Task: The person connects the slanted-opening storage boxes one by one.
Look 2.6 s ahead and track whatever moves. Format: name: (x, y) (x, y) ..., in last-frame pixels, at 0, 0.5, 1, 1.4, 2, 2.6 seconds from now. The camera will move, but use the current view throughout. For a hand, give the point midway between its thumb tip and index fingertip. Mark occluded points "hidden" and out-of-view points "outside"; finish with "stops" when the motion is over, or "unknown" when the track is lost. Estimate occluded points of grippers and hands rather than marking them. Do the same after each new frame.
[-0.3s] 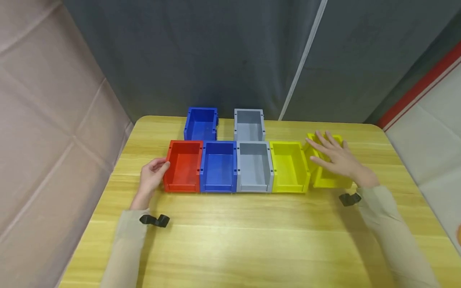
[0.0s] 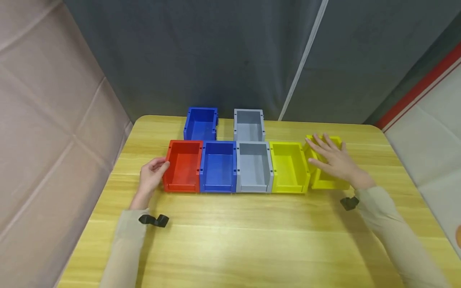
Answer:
right hand: (308, 150) (306, 153) (302, 157) (302, 154) (286, 132) (265, 121)

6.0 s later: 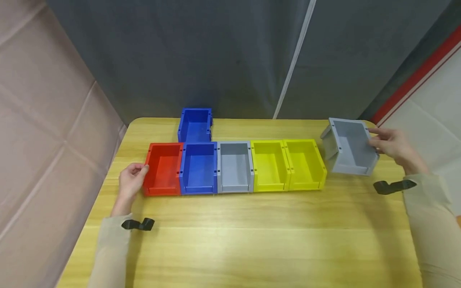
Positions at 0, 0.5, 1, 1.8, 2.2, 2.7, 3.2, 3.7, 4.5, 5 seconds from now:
gray storage box: (349, 146) (348, 154) (346, 156) (345, 157) (345, 157) (345, 157) (345, 157) (343, 158) (342, 158) (340, 161)
right hand: (366, 136) (364, 143) (364, 145) (363, 144) (361, 144) (343, 135) (330, 138) (329, 140) (328, 141) (326, 144)

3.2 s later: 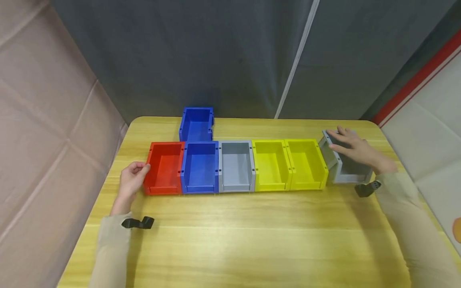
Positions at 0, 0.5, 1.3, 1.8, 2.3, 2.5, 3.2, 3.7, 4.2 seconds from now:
gray storage box: (346, 157) (345, 158) (344, 158) (341, 161) stops

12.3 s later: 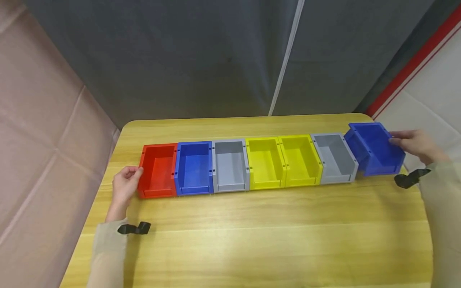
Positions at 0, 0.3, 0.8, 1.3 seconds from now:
right hand: (392, 134) (376, 126) (362, 129) unknown

